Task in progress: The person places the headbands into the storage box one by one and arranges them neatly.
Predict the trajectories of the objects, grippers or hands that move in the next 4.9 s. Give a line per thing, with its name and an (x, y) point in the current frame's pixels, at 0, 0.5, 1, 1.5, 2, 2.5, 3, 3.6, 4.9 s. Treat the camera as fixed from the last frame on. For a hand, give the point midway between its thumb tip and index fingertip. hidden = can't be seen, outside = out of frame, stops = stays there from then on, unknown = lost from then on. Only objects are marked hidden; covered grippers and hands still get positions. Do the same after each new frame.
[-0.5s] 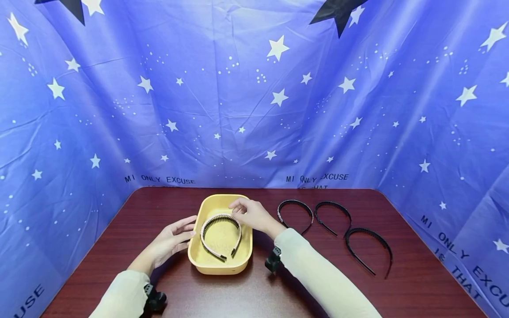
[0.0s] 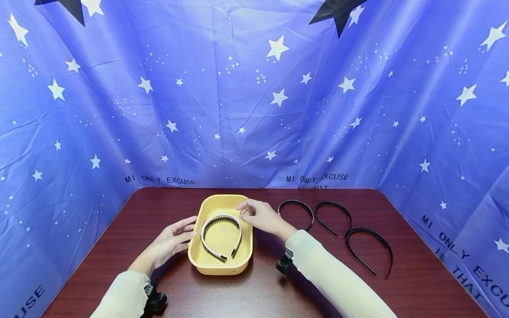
right hand: (242, 214) (258, 215) (279, 214) (298, 212) (319, 209) (340, 208) (360, 210) (375, 217) (385, 237)

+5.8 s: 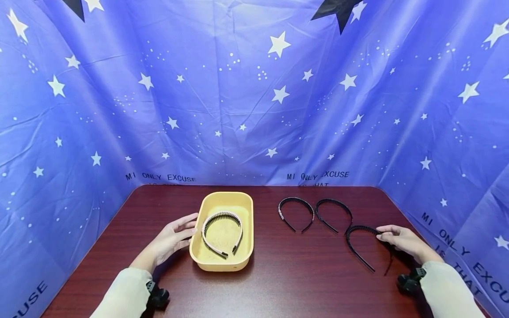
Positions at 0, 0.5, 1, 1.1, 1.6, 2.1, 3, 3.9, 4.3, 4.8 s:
black toothed headband: (370, 246) (370, 246) (372, 247) (372, 247) (372, 246) (367, 244) (344, 236) (317, 230) (305, 229) (293, 228)
right hand: (384, 235) (383, 235) (387, 235) (387, 235) (386, 235) (381, 232) (357, 222) (330, 214) (318, 213) (306, 213)

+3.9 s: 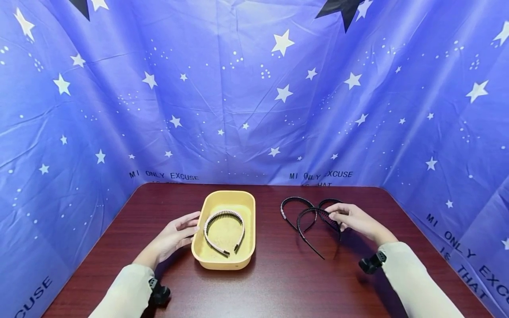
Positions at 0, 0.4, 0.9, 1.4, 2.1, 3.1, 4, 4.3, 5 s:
black toothed headband: (319, 230) (308, 229) (296, 228) (282, 227) (262, 225) (235, 227) (226, 225) stops
right hand: (332, 215) (320, 213) (309, 213) (294, 212) (275, 209) (248, 210) (243, 207) (242, 209) (241, 211)

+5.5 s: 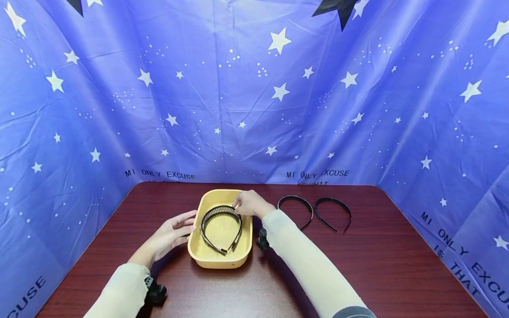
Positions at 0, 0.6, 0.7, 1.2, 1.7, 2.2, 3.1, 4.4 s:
right hand: (238, 212) (237, 211) (237, 211) (236, 206) (237, 205) (241, 205) (266, 204) (304, 198)

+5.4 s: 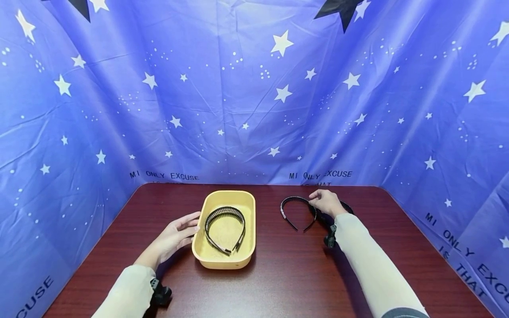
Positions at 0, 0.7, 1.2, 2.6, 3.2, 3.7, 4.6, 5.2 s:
black headband with silver decorations: (298, 212) (299, 212) (297, 212) (297, 211) (290, 212) (283, 210) (268, 211) (251, 212)
right hand: (314, 201) (314, 203) (312, 201) (312, 198) (304, 199) (298, 197) (281, 196) (264, 197)

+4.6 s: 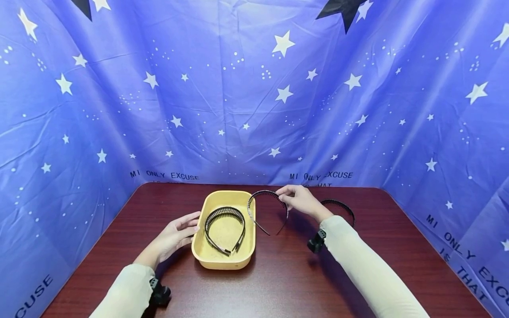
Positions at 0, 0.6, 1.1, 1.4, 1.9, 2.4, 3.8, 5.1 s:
black headband with silver decorations: (268, 211) (252, 213) (237, 219) (232, 221) (226, 222) (227, 220) (225, 226) (226, 227)
right hand: (281, 197) (264, 197) (250, 202) (246, 203) (240, 204) stops

